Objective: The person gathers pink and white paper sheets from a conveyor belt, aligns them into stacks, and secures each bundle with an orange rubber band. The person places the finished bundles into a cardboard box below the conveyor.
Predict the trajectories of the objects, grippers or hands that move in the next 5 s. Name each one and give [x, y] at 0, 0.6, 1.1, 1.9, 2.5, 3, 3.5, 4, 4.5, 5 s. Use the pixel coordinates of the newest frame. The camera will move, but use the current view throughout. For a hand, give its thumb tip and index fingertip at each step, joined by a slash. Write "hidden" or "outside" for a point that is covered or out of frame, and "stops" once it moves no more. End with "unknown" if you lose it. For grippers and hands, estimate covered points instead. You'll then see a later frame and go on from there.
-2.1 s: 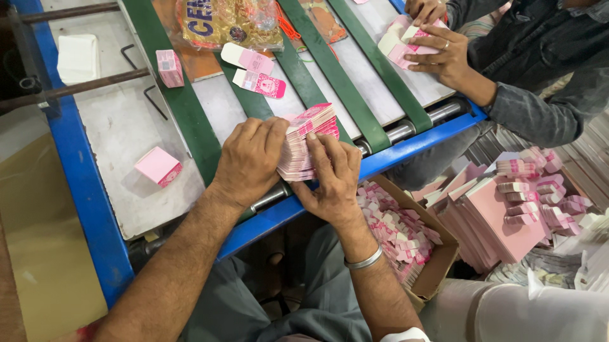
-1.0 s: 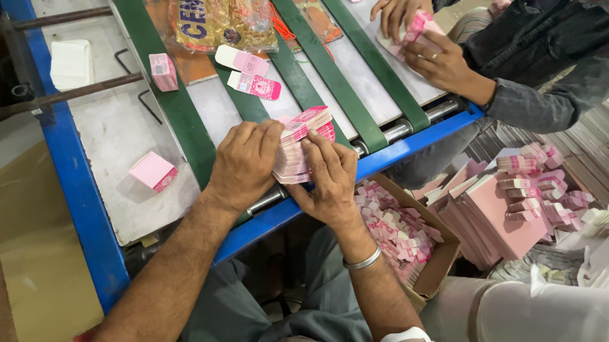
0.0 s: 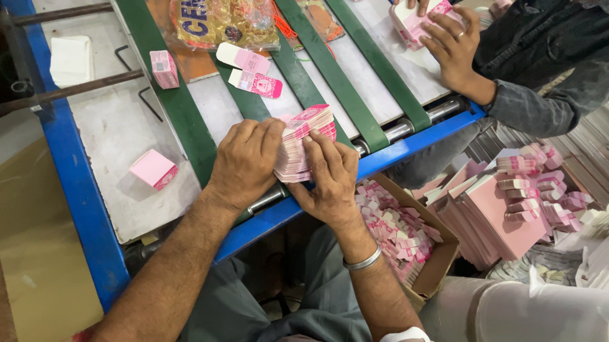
thick stack of pink and white paper sheets: [304, 143] [304, 144] [300, 140] [276, 138] [273, 141] [280, 134] [280, 123] [281, 123] [291, 126] [296, 122]
small bunch of pink and white paper sheets: hidden hidden hidden [282, 103] [277, 72] [243, 62] stops
left hand: [279, 148]/[281, 121] [275, 147]/[281, 120] [272, 149]/[277, 123] [272, 127]/[275, 109] [264, 61]/[255, 65] [280, 179]/[264, 98] [297, 155]/[270, 119] [294, 157]/[273, 104] [295, 153]/[270, 113] [300, 156]/[276, 103]
right hand: [287, 174]/[308, 137] [287, 174]/[307, 132] [288, 169]/[302, 127] [284, 164]/[282, 114] [286, 165]/[290, 125] [285, 159]/[290, 115] [274, 148]/[284, 108] [272, 149]/[284, 106] [301, 119]/[308, 84] [317, 32]/[314, 27]

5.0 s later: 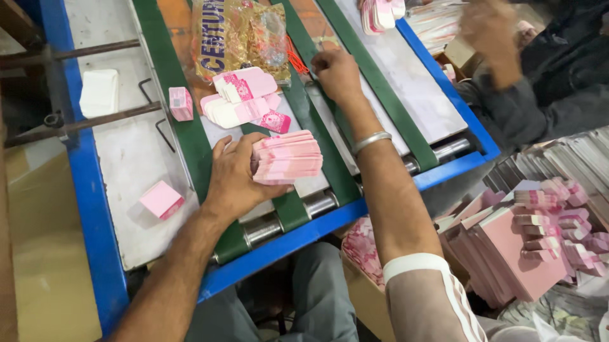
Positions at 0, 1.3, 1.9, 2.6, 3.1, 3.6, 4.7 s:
thick stack of pink and white paper sheets: [286, 158] [240, 167] [289, 321] [323, 323] [331, 339] [311, 338] outside
orange rubber band: hidden [328, 182] [330, 305] hidden hidden hidden [309, 334]
left hand: [288, 190]/[267, 139] [248, 210]/[244, 141] outside/[291, 293] outside/[311, 307] outside/[314, 323] outside/[295, 320] outside/[281, 328]
right hand: [319, 67]/[316, 62] [340, 169]/[350, 161] [341, 303]/[337, 303] outside/[331, 304] outside/[325, 319] outside/[319, 317] [326, 334]/[318, 330]

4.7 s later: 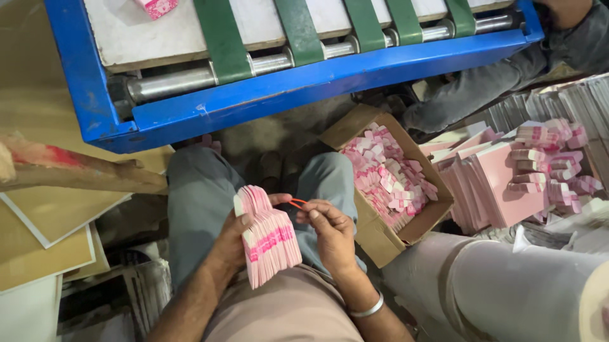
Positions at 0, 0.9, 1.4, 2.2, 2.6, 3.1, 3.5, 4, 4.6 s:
thick stack of pink and white paper sheets: [267, 237] [280, 240] [267, 221] [274, 227] [277, 227] [279, 216] [275, 178] [274, 179] [271, 216]
orange rubber band: [298, 203] [298, 208] [301, 214] [290, 223] [293, 221] [298, 220] [299, 218] [301, 206] [312, 218]
left hand: [247, 216]/[270, 194] [269, 225]/[284, 208] [274, 213]/[270, 194] [279, 209]/[274, 202] [280, 205]/[278, 201] [276, 196]/[274, 196] [248, 150]/[264, 148] [239, 149]/[256, 148] [251, 171]/[289, 193]
right hand: [313, 212]/[306, 207] [314, 207]/[312, 199] [316, 221]/[310, 221] [294, 235]/[281, 218] [299, 235]/[286, 222] [271, 279]/[270, 242] [291, 252]/[292, 226] [303, 223]/[301, 209] [354, 220]/[338, 221]

